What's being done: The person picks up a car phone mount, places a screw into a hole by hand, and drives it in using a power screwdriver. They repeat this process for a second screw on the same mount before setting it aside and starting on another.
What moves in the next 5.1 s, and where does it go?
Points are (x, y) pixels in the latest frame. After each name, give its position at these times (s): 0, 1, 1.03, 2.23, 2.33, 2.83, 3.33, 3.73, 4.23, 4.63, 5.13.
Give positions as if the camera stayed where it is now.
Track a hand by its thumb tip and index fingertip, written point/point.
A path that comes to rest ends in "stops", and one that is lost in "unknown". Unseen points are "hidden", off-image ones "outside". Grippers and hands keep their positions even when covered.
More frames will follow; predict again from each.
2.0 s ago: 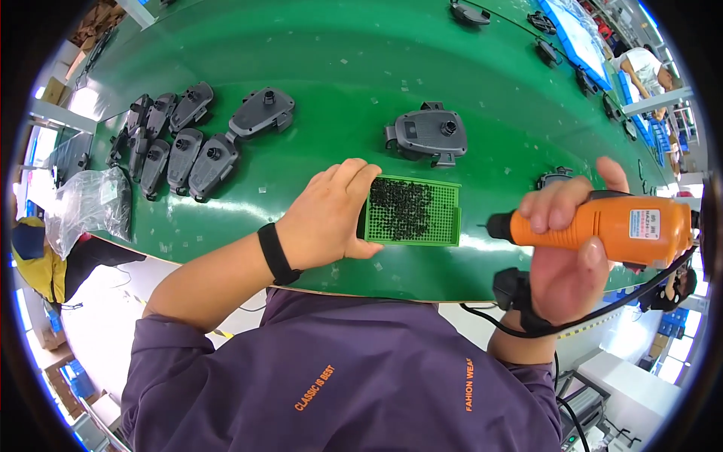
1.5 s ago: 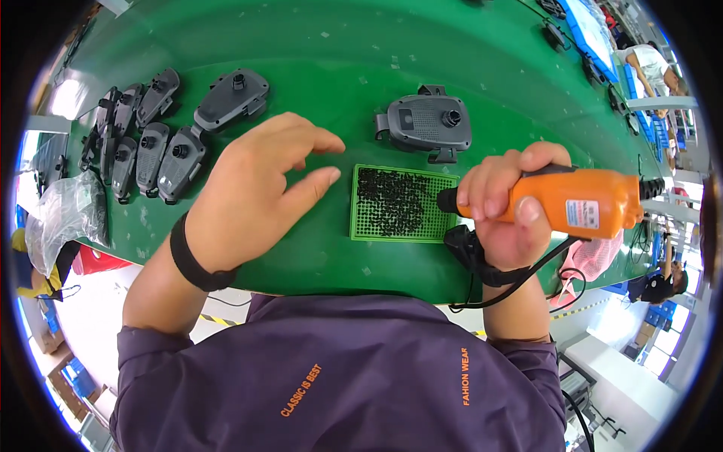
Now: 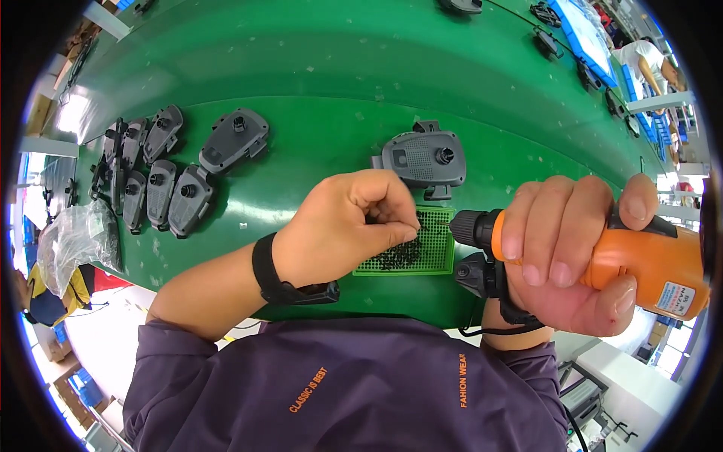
orange power screwdriver: (599, 255) (581, 92) (578, 90) (554, 89) (556, 92) (565, 256) (557, 275) (585, 276) (581, 279) (574, 284) (563, 216)
left hand: (409, 234)/(413, 215) (395, 195)/(423, 163) (395, 195)/(423, 162) (399, 190)/(425, 158) (400, 191)/(425, 159) (396, 178)/(416, 150) (398, 246)/(406, 226) (423, 243)/(429, 233) (420, 239)/(429, 229) (415, 241)/(427, 230) (389, 181)/(391, 167)
right hand: (616, 324)/(636, 215) (574, 80)/(548, 46) (569, 77)/(545, 45) (531, 76)/(519, 67) (532, 81)/(521, 71) (563, 279)/(565, 211) (565, 297)/(570, 230) (608, 322)/(622, 238) (597, 333)/(616, 244) (564, 342)/(591, 242) (597, 269)/(601, 158)

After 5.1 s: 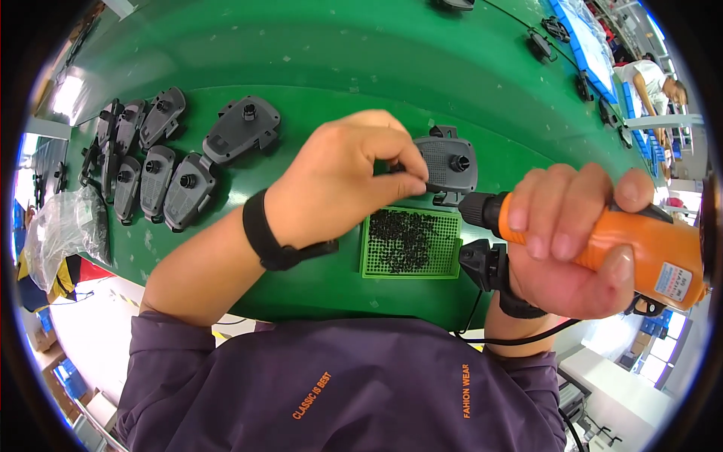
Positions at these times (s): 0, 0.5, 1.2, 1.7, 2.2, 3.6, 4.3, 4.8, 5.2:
orange power screwdriver: (593, 240) (593, 266) (551, 179) (534, 175) (516, 192) (581, 178) (564, 98) (529, 84) (528, 97)
gray car phone mount: (438, 165) (438, 165) (437, 167) (431, 169) (436, 171) (431, 144) (434, 163) (428, 162) (428, 160)
left hand: (409, 185)/(414, 172) (421, 227)/(419, 214) (434, 160)/(439, 152) (435, 158)/(438, 154) (439, 163)/(440, 157) (408, 196)/(450, 122) (404, 212)/(430, 166) (399, 193)/(431, 164) (399, 195)/(428, 168)
right hand: (616, 286)/(629, 193) (615, 329)/(636, 229) (584, 181)/(552, 99) (527, 179)/(509, 125) (501, 197)/(496, 143) (630, 264)/(604, 123) (563, 81)/(524, 32) (483, 74)/(474, 52) (481, 84)/(472, 65)

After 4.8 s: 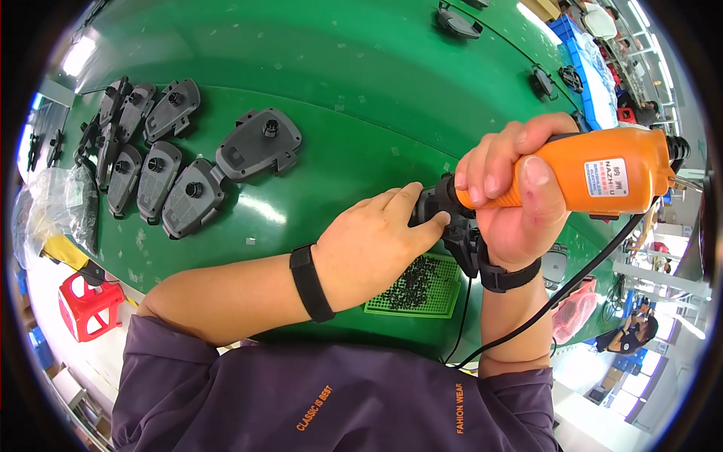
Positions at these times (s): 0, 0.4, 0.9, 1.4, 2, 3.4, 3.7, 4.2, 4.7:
orange power screwdriver: (565, 175) (560, 187) (586, 329) (587, 327) (580, 332) (585, 333) (587, 333) (591, 339) (595, 315)
left hand: (409, 236)/(445, 213) (408, 238)/(441, 216) (398, 287)/(410, 274) (414, 280)/(415, 273) (445, 300)/(451, 280) (457, 293)/(466, 277) (455, 288)/(463, 273) (444, 290)/(466, 276) (459, 269)/(487, 242)
right hand: (530, 160)/(521, 129) (526, 169)/(516, 142) (589, 356)/(614, 299) (585, 360)/(611, 305) (590, 386)/(608, 323) (601, 388)/(627, 327) (604, 387)/(630, 325) (604, 393)/(627, 331) (609, 351)/(630, 288)

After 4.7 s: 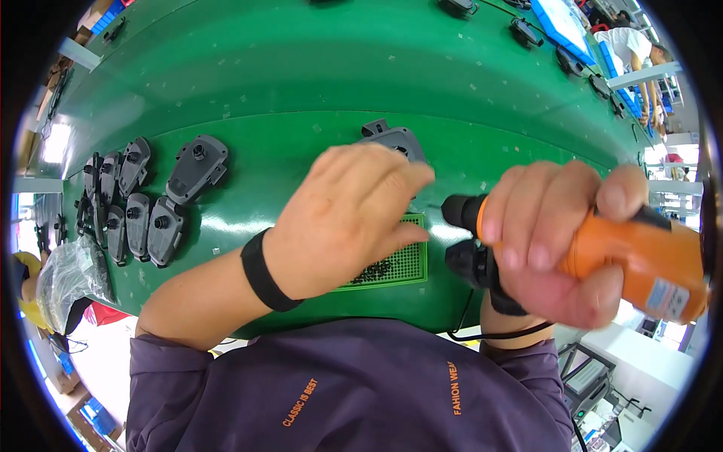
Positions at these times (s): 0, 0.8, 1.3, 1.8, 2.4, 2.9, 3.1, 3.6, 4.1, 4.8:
orange power screwdriver: (587, 246) (555, 171) (545, 166) (637, 257) (636, 232) (621, 351) (574, 399) (574, 399) (574, 399) (589, 311)
gray car phone mount: (390, 150) (385, 165) (378, 158) (233, 112) hidden hidden hidden (109, 125) stops
gray car phone mount: hidden hidden hidden hidden hidden outside (357, 33) (391, 150) (370, 161) (372, 160)
left hand: (403, 225)/(419, 186) (371, 199)/(396, 159) (377, 196)/(399, 161) (247, 139)/(226, 84) (202, 39)/(200, 8) outside (355, 31)/(354, 21) (369, 140)/(370, 94) (353, 189)/(357, 161) (350, 241)/(355, 236)
right hand: (607, 304)/(615, 188) (536, 162)/(518, 127) (537, 169)/(530, 128) (647, 270)/(662, 203) (651, 258)/(662, 182) (662, 292)/(646, 231) (494, 99)/(479, 64) (432, 133)/(429, 136) (552, 135)/(520, 122) (604, 381)/(655, 188)

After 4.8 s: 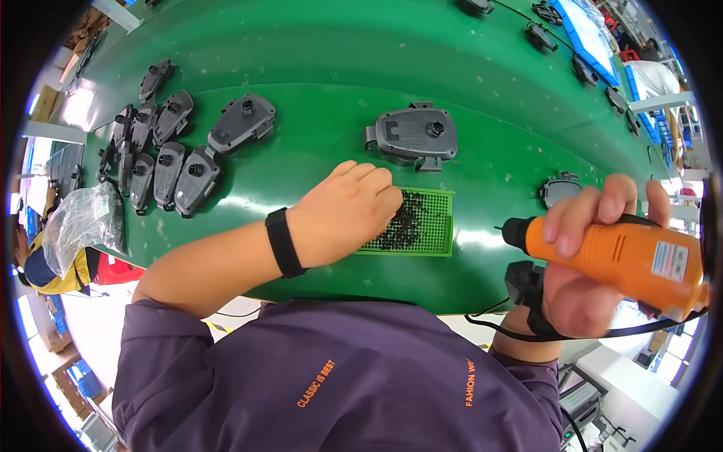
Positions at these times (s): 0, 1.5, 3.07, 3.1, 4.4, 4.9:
orange power screwdriver: (610, 255) (593, 193) (537, 50) (537, 51) (563, 132) (556, 141)
left hand: (384, 211)/(390, 206) (437, 195)/(455, 177) (400, 168)/(401, 161) (400, 168)/(401, 161) (407, 179)/(428, 148) (406, 184)/(436, 144)
right hand: (627, 327)/(657, 169) (629, 271)/(630, 153) (515, 41)/(506, 43) (515, 43)/(506, 44) (617, 207)/(584, 81) (619, 230)/(595, 98)

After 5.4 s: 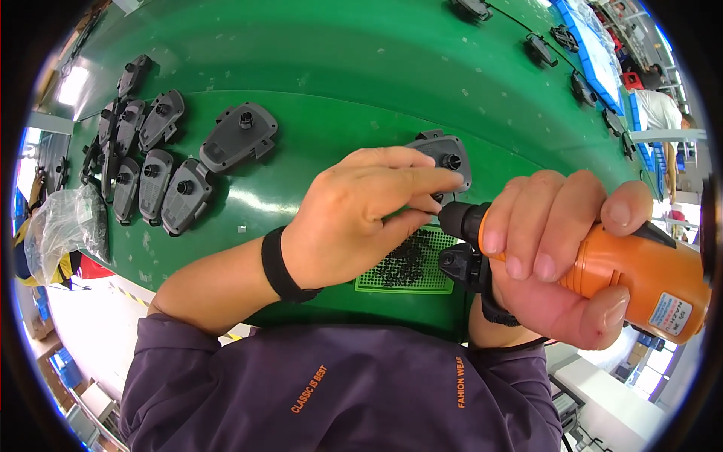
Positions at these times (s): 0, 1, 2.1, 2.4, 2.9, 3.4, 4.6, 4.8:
orange power screwdriver: (587, 258) (534, 195) (597, 294) (599, 309) (612, 307) (601, 304) (604, 215) (603, 208)
left hand: (413, 220)/(457, 178) (414, 203)/(432, 155) (405, 219)/(427, 184) (392, 258)/(397, 249) (412, 253)/(418, 242) (430, 253)/(469, 229) (421, 207)/(432, 192) (416, 201)/(426, 190)
right hand: (609, 336)/(623, 215) (515, 208)/(506, 136) (629, 346)/(653, 234) (600, 374)/(643, 243) (611, 388)/(652, 270) (609, 389)/(646, 283) (633, 221)/(613, 144) (622, 212)/(602, 141)

